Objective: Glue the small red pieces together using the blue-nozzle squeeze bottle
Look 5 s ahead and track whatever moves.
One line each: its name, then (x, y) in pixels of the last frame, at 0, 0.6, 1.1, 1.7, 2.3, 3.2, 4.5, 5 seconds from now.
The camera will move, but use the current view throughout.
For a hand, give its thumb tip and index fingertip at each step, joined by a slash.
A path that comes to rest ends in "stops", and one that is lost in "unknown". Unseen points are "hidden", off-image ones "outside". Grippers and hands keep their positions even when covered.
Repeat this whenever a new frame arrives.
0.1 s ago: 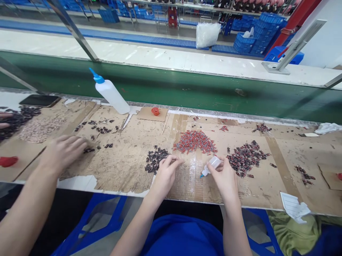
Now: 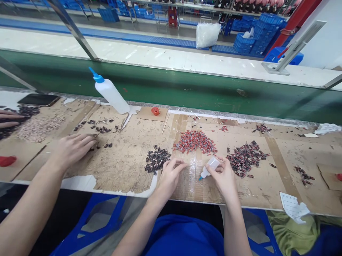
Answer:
left hand: (176, 167)/(187, 166) (181, 168)/(185, 164) (178, 166)/(185, 165) (183, 171)/(186, 169) (183, 169)/(185, 166) (183, 169)/(184, 167) (178, 167)/(182, 166) (185, 168)/(189, 167)
right hand: (207, 165)/(214, 158) (206, 163)/(208, 164) (212, 162)/(210, 163) (206, 166)/(205, 169) (199, 167)/(198, 171) (199, 167)/(198, 169) (214, 156)/(208, 155) (194, 163)/(190, 163)

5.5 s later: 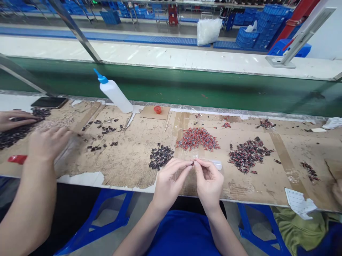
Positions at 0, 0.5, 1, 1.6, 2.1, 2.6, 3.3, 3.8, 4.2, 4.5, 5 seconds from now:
small clear glue bottle with blue nozzle: (213, 164) (213, 164) (213, 164) (218, 164) (230, 168) (217, 167) (209, 161) (211, 160) (208, 159) (213, 159) (209, 160)
left hand: (190, 167)/(194, 166) (192, 169)/(195, 169) (173, 149)/(175, 150) (170, 153)/(175, 153) (178, 157)/(180, 161) (187, 166)/(188, 165) (187, 166)/(189, 169) (187, 166)/(189, 169) stops
right hand: (194, 162)/(192, 163) (197, 166)/(194, 164) (237, 161)/(238, 156) (211, 168)/(215, 162) (223, 169)/(225, 163) (212, 165)/(211, 165) (204, 163)/(203, 166) (207, 163)/(205, 167) (204, 163)/(203, 166) (209, 162)/(208, 164) (215, 152)/(212, 152)

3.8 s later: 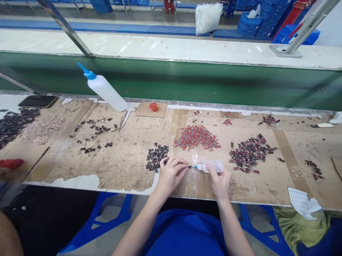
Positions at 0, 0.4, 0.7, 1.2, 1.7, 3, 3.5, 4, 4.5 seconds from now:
small black plastic piece: (190, 166) (189, 167) (189, 167) (187, 166) (184, 164) (188, 166) (192, 167) (248, 161) hidden
small red piece: hidden hidden hidden hidden hidden (190, 166) (194, 166) (248, 161) hidden
left hand: (186, 166)/(188, 169) (186, 167)/(188, 169) (186, 167)/(188, 169) (183, 166)/(186, 168) (181, 166)/(185, 165) (185, 167)/(190, 167) (192, 168)/(196, 168) (172, 156)/(176, 153) (174, 158)/(176, 163)
right hand: (207, 164)/(205, 167) (204, 164)/(203, 166) (209, 163)/(208, 164) (216, 152)/(212, 152) (212, 151)/(209, 150) (190, 166)/(189, 166) (194, 165)/(193, 164) (246, 161)/(245, 160) (237, 162)/(239, 156)

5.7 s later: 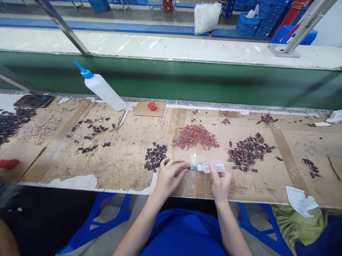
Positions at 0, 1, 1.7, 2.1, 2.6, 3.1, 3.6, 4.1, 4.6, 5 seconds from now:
small clear glue bottle with blue nozzle: (212, 168) (206, 161) (212, 162) (204, 160) (195, 163) stops
small black plastic piece: (189, 168) (189, 168) (189, 168) (177, 163) (182, 165) (186, 162) (187, 164) (192, 167) (190, 167) (224, 161)
small red piece: hidden hidden hidden hidden (205, 147) (188, 160) (189, 164) (193, 167) (191, 167) (225, 161)
left hand: (185, 168)/(188, 166) (185, 168)/(187, 168) (185, 168)/(187, 168) (173, 164)/(179, 161) (177, 166)/(183, 165) (181, 164)/(185, 163) (185, 167)/(189, 166) (189, 171)/(193, 169) (188, 170)/(192, 169) (183, 162)/(181, 150)
right hand: (208, 163)/(207, 170) (205, 162)/(203, 166) (211, 162)/(208, 167) (210, 158)/(213, 157) (207, 145)/(208, 150) (188, 161)/(187, 161) (189, 166)/(189, 166) (193, 168)/(193, 166) (192, 168)/(190, 167) (225, 162)/(224, 159)

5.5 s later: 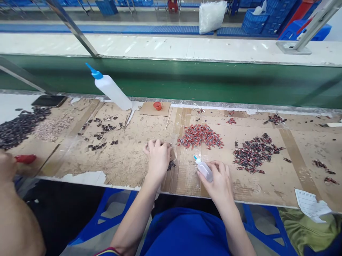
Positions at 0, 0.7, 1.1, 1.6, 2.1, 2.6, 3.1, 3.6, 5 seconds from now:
small clear glue bottle with blue nozzle: (204, 169) (231, 167) (214, 164) (210, 162) (210, 162) (209, 162) (213, 152) stops
small black plastic piece: hidden (192, 166) (190, 164) (191, 165) (190, 165) (191, 165) (190, 165) (178, 160) (188, 169)
left hand: (170, 146)/(171, 150) (189, 163)/(191, 165) (186, 164)/(190, 165) (187, 163)/(190, 165) (187, 164)/(190, 166) (186, 164)/(190, 166) (186, 164)/(189, 165) (173, 160)/(177, 160) (188, 169)/(190, 169)
right hand: (199, 170)/(203, 164) (228, 164)/(226, 163) (211, 161)/(211, 167) (205, 160)/(205, 164) (207, 160)/(206, 164) (205, 160)/(205, 165) (212, 157)/(222, 151) (185, 148)/(186, 149) (196, 170)/(186, 173)

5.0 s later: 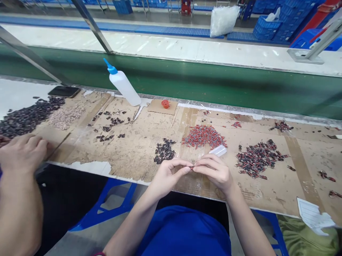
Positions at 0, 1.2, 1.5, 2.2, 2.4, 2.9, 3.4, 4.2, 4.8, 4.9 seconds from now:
small clear glue bottle with blue nozzle: (217, 152) (217, 152) (217, 152) (216, 153) (219, 156) (222, 162) (216, 162) (215, 162) (225, 162) (229, 164)
small black plastic piece: (192, 167) (198, 168) (221, 163) hidden hidden hidden hidden hidden hidden hidden
small red piece: (193, 166) (200, 167) (222, 163) hidden hidden hidden hidden hidden hidden hidden
left hand: (191, 168)/(193, 168) (193, 166)/(195, 169) (186, 161)/(188, 155) (175, 154)/(176, 155) (180, 155)/(184, 156) (192, 167)/(195, 164) stops
right hand: (200, 169)/(190, 171) (199, 172)/(199, 169) (223, 167)/(223, 165) (212, 149)/(223, 146) (215, 153)/(218, 150) (218, 158)/(219, 165) (213, 159)/(212, 164) (212, 159)/(210, 163) (222, 159)/(222, 161) (226, 160)/(232, 158)

